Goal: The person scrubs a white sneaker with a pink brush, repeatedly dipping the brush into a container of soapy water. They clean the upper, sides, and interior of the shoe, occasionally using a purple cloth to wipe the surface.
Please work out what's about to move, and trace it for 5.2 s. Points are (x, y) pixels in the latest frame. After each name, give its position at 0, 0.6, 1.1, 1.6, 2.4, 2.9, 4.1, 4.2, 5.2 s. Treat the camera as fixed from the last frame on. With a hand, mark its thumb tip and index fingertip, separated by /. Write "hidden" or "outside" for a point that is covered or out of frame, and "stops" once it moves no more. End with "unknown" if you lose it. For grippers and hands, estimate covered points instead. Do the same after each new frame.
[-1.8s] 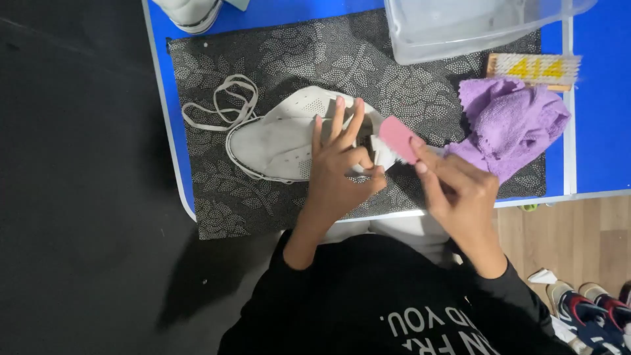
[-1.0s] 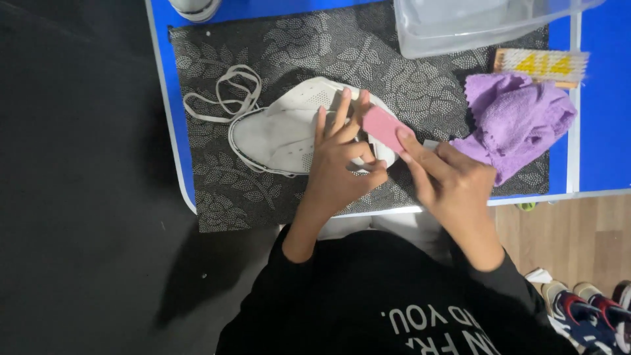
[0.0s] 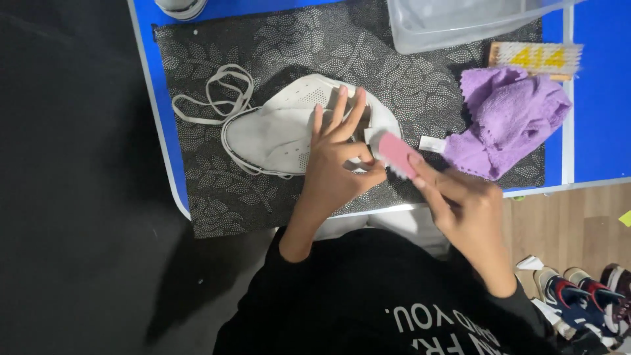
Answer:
pink scrub brush: (406, 162) (415, 165) (409, 132) (402, 121) (411, 151) (408, 140) (410, 152) (402, 156) (393, 161)
left hand: (380, 167)/(368, 176) (378, 167)/(368, 176) (376, 166)/(360, 173) (379, 166)/(358, 173) (373, 163)/(371, 167) (374, 163)/(370, 168) (367, 143)/(366, 158) (368, 144)/(369, 159) (367, 146)/(362, 161)
right hand: (420, 182)/(416, 158) (425, 186)/(423, 163) (421, 155)/(418, 127) (412, 144)/(408, 114) (422, 180)/(414, 148) (416, 170)/(413, 139) (427, 152)/(432, 141) (414, 161)/(418, 145) (402, 164)/(406, 155)

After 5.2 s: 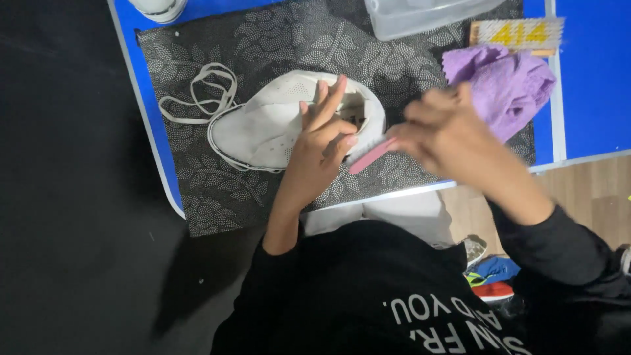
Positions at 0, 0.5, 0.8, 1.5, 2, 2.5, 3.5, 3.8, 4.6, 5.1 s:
white sneaker: (296, 120) (296, 121) (295, 120) (294, 122) (295, 121) (294, 120) (298, 119) (300, 124) (311, 114) (331, 155)
pink scrub brush: (382, 149) (378, 149) (378, 151) (396, 123) (388, 124) (381, 144) (411, 135) (525, 132) (506, 156) (513, 163)
left hand: (353, 134)/(350, 150) (355, 135)/(350, 151) (357, 133)/(351, 150) (351, 134)/(350, 153) (347, 138)/(350, 152) (347, 136)/(351, 150) (355, 139)/(355, 148) (368, 153)/(360, 144) (345, 108)/(337, 100) (306, 85)/(283, 143)
right hand: (390, 151)/(394, 142) (389, 148)/(385, 142) (388, 153)/(387, 145) (406, 125)/(408, 100) (399, 122)/(391, 108) (395, 147)/(389, 130) (428, 144)/(424, 116) (533, 137)/(539, 132) (512, 163)/(514, 156) (519, 169)/(514, 163)

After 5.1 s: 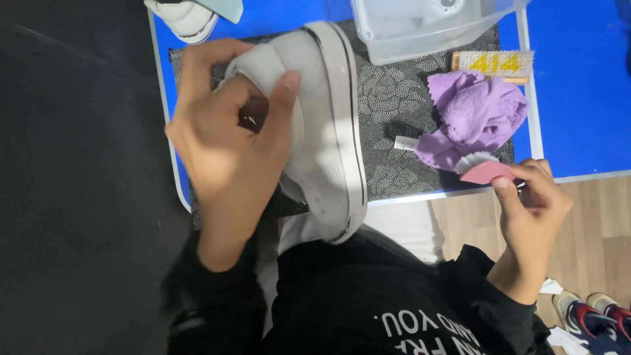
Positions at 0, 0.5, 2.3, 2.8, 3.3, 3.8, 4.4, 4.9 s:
white sneaker: (311, 133) (294, 126) (327, 146) (332, 115) stops
pink scrub brush: (492, 172) (483, 171) hidden (409, 14) outside outside outside outside
left hand: (290, 72)/(272, 121) (248, 78)/(246, 88) (301, 116)/(312, 106) (308, 95)/(308, 82) (316, 105)/(310, 82) (313, 107)/(309, 87) (317, 107)/(303, 73) (321, 110)/(301, 81)

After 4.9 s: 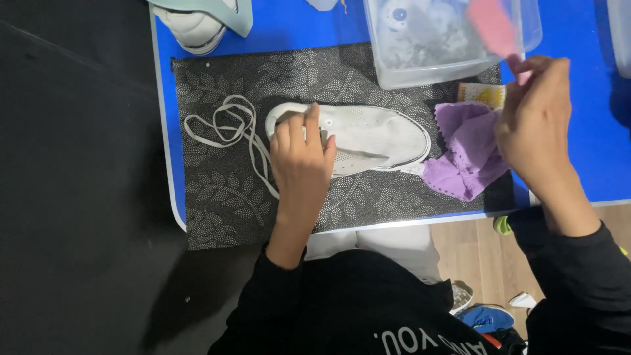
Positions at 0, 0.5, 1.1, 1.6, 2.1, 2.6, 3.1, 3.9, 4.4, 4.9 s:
white sneaker: (346, 139) (344, 143) (342, 148) (334, 144) (337, 149) (340, 151) (345, 147) stops
pink scrub brush: (498, 35) (508, 34) (398, 112) (383, 125) (384, 118) (383, 117) (342, 142) (380, 118) (357, 122) (356, 138)
left hand: (330, 134)/(315, 107) (332, 143)/(311, 126) (288, 139)/(296, 139) (295, 129)/(299, 137) (315, 143)/(298, 146) (348, 181)/(317, 164) (313, 161)/(319, 176) (350, 203)/(317, 157) (346, 204)/(315, 156) (354, 201)/(312, 157)
right hand: (520, 87)/(524, 71) (518, 89)/(524, 77) (420, 125)/(417, 117) (399, 130)/(407, 123) (405, 128)/(410, 114) (410, 138)/(401, 125) (362, 149)/(357, 142) (407, 115)/(395, 109) (377, 126)/(374, 130) (376, 141)/(373, 143)

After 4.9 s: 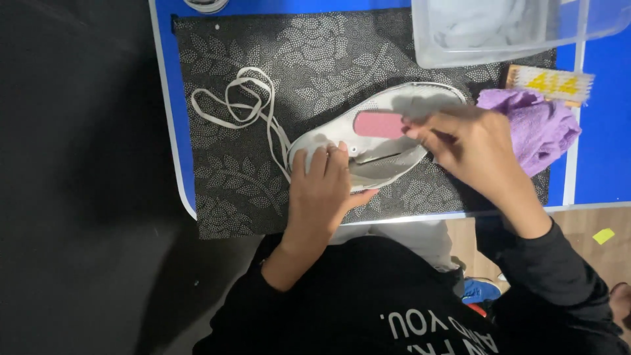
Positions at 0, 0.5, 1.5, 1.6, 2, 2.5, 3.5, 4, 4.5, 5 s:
white sneaker: (375, 137) (375, 137) (384, 155) (382, 156) (380, 155) (359, 150) (372, 155) (353, 153) (349, 151) (356, 150)
pink scrub brush: (389, 125) (424, 103) (510, 124) (515, 126) (522, 133) (477, 140) (467, 50) (462, 8) outside (614, 5)
left hand: (380, 192)/(339, 146) (382, 191)/(341, 145) (352, 164)/(356, 164) (358, 166)/(356, 157) (353, 147)/(355, 160) (351, 128)/(321, 143) (361, 126)/(344, 133) (331, 127)/(324, 132) (328, 113)/(342, 95) (327, 110)/(340, 100)
right hand: (412, 131)/(408, 133) (458, 98)/(446, 107) (530, 134)/(533, 126) (537, 138)/(540, 129) (541, 150)/(545, 142) (492, 159)/(495, 145) unknown

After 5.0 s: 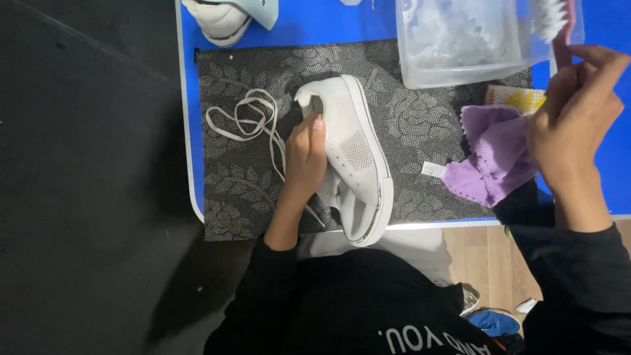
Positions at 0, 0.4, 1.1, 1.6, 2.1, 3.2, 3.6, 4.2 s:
pink scrub brush: (560, 30) (561, 28) (559, 41) (567, 39) (576, 36) (564, 28) (439, 107) (382, 141)
left hand: (318, 121)/(333, 115) (319, 122)/(333, 132) (321, 124)/(328, 139) (321, 123)/(330, 140) (324, 123)/(329, 142) (325, 131)/(329, 124) (347, 126)/(353, 130) (347, 128)/(361, 113)
right hand: (574, 72)/(576, 53) (578, 70)/(576, 52) (583, 73)/(567, 67) (584, 80)/(579, 71) (564, 80)/(561, 79) (543, 80)/(543, 88) (473, 123)/(460, 115) (406, 134)/(407, 130)

